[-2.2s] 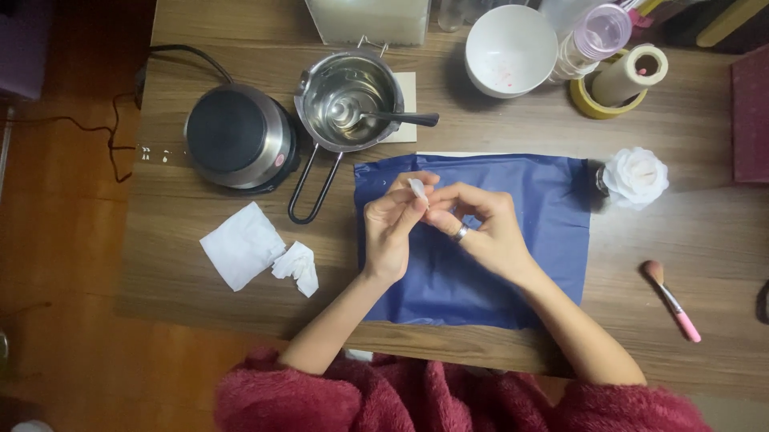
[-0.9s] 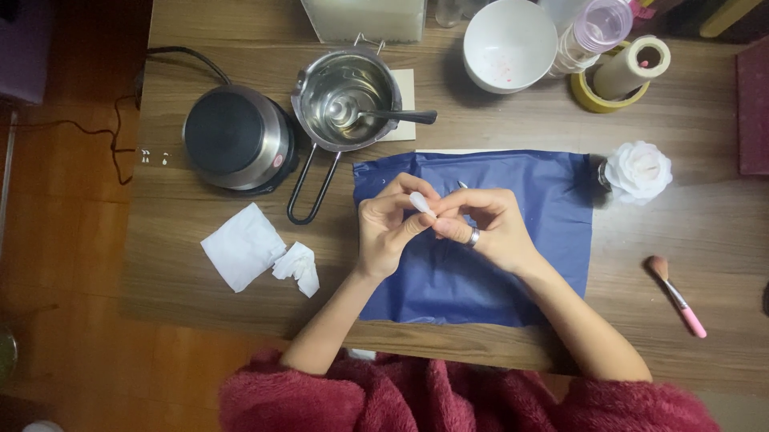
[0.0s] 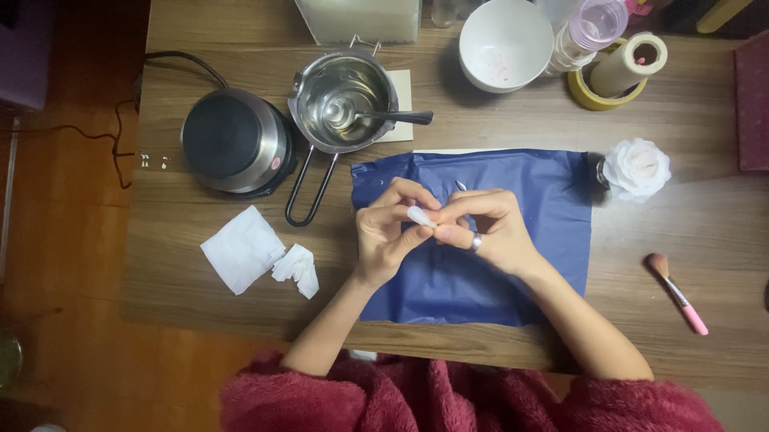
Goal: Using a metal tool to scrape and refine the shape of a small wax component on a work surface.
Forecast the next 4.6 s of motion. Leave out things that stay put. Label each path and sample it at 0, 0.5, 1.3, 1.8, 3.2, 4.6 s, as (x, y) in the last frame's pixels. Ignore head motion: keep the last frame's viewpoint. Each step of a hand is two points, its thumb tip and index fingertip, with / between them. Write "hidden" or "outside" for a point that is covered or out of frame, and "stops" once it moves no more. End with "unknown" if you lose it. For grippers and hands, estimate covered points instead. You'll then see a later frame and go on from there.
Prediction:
white wax bud on a wick: (422, 217) (425, 225) (424, 224) (418, 222) (426, 239) (411, 230)
left hand: (436, 227)/(441, 218) (439, 234)/(443, 227) (443, 229)/(447, 223) (436, 227)/(440, 222) (442, 241)/(444, 234) (429, 236)/(434, 235)

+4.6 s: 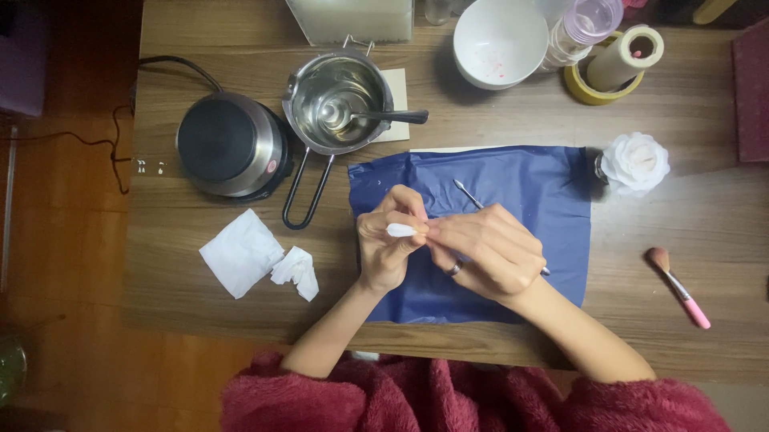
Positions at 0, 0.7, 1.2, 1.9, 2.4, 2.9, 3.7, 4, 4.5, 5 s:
left hand: (424, 236)/(429, 235) (425, 245)/(425, 240) (423, 247)/(426, 241) (418, 244)/(421, 239) (416, 231)/(422, 230) (422, 231)/(427, 217) (430, 223)/(433, 223) (432, 228)/(435, 219) (422, 217)/(422, 215) (440, 226)/(437, 228)
right hand: (429, 235)/(427, 235) (427, 239)/(425, 239) (426, 242)/(426, 237) (419, 240)/(419, 236) (418, 238)/(420, 223) (430, 229)/(423, 224) (460, 247)/(434, 232) (453, 228)/(432, 218) (429, 233)/(430, 216) (430, 242)/(433, 217)

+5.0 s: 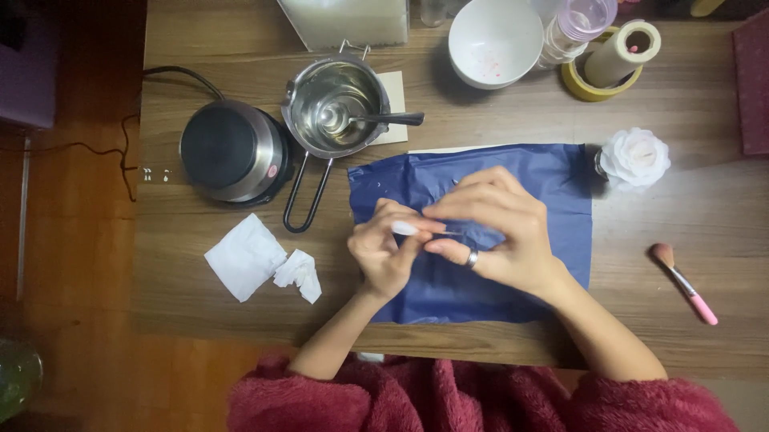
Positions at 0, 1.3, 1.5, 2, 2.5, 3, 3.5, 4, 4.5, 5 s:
white wax bud on a wick: (411, 229) (421, 241) (435, 233) (447, 227) (445, 216) (443, 208) (447, 213) (445, 212) (430, 223) (426, 236)
left hand: (436, 227)/(433, 229) (443, 251)/(446, 240) (453, 250)/(450, 241) (457, 251)/(454, 243) (451, 236)/(446, 239) (443, 227)/(444, 231) (446, 228)/(449, 234) (429, 227)/(436, 205) (441, 230)/(440, 217) (437, 246)/(434, 241)
right hand: (426, 242)/(427, 218) (435, 251)/(443, 245) (451, 243)/(440, 221) (449, 237)/(449, 239) (445, 226)/(443, 228) (438, 217)/(436, 223) (436, 228)/(442, 229) (442, 226)/(437, 234) (437, 223)/(432, 234) (430, 247)/(437, 249)

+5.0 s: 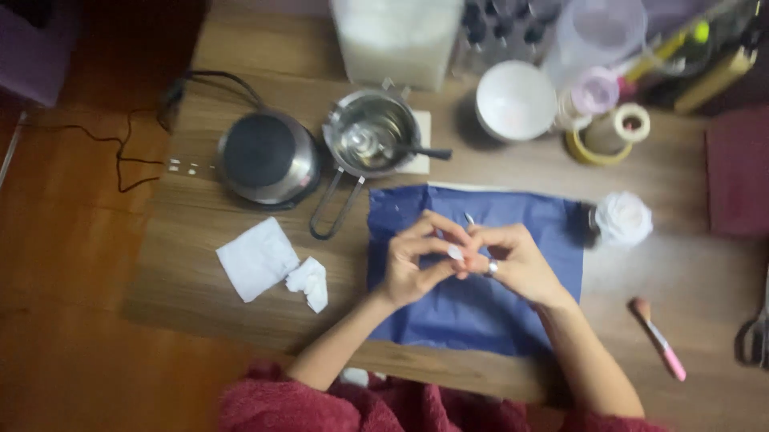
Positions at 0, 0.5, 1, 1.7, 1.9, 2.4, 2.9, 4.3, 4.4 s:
white wax bud on a wick: (457, 254) (418, 209) (414, 197) (429, 205) (429, 204) (475, 230) stops
thin metal sculpting tool: (472, 222) (472, 222) (492, 258) (502, 253) (489, 257) (501, 254) (502, 254) (538, 216) (535, 214)
left hand: (470, 264)/(466, 259) (415, 203)/(434, 201) (406, 191)/(421, 186) (426, 196)/(438, 196) (424, 196)/(436, 196) (474, 220)/(482, 225) stops
right hand: (458, 265)/(461, 268) (461, 170)/(470, 153) (500, 256)/(516, 253) (501, 253)/(514, 254) (488, 249)/(500, 257) (501, 256)/(504, 255) (519, 275)/(510, 265) (566, 226)/(554, 210) (552, 216)/(544, 211)

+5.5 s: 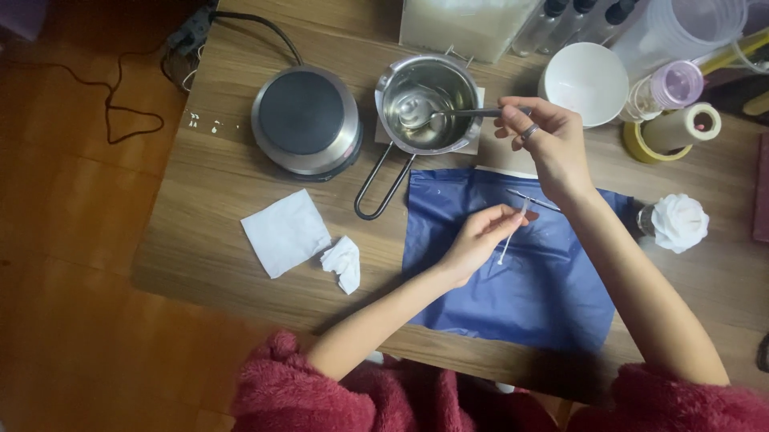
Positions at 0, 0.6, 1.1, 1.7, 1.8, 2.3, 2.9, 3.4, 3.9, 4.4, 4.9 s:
long-handled metal spoon: (463, 113) (477, 105) (598, 125) (605, 249) (593, 255) (576, 253) (574, 251) (574, 251) (572, 252) (572, 251) (587, 249)
right hand: (502, 108)/(501, 104) (542, 104)/(526, 98) (687, 138)/(669, 129) (676, 265)/(660, 260) (666, 268)/(647, 263) (644, 264)/(625, 257) (643, 264)/(625, 257) (641, 264)/(625, 258) (639, 265)/(624, 258) (640, 266)/(624, 259) (657, 265)/(638, 259)

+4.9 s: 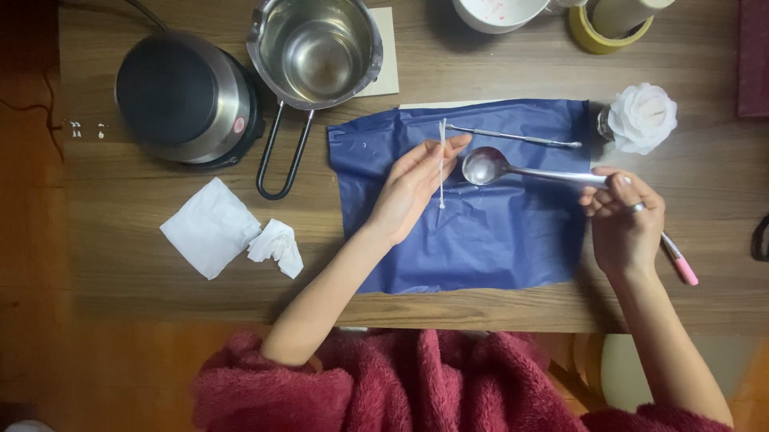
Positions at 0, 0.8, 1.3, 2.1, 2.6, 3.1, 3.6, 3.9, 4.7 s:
white wax bud on a wick: (442, 162) (427, 155) (367, 148) (354, 153) (397, 156) (405, 152) (441, 177) (469, 206) (488, 203)
long-handled metal spoon: (541, 174) (565, 149) (516, 72) (360, 63) stops
left hand: (441, 148)/(451, 160) (424, 141)/(426, 149) (361, 139)/(375, 151) (348, 154)/(366, 162) (395, 156)/(403, 148) (402, 146)/(380, 137) (449, 180)/(427, 177) (474, 206)/(455, 202) (470, 207)/(471, 209)
right hand: (615, 177)/(596, 175) (647, 157)/(627, 153) (607, 71)/(589, 64) (405, 38)/(392, 43) (523, 95)/(521, 89) (522, 144)/(527, 137) (514, 162)/(515, 156) (484, 204)/(483, 181) (474, 211)/(474, 200)

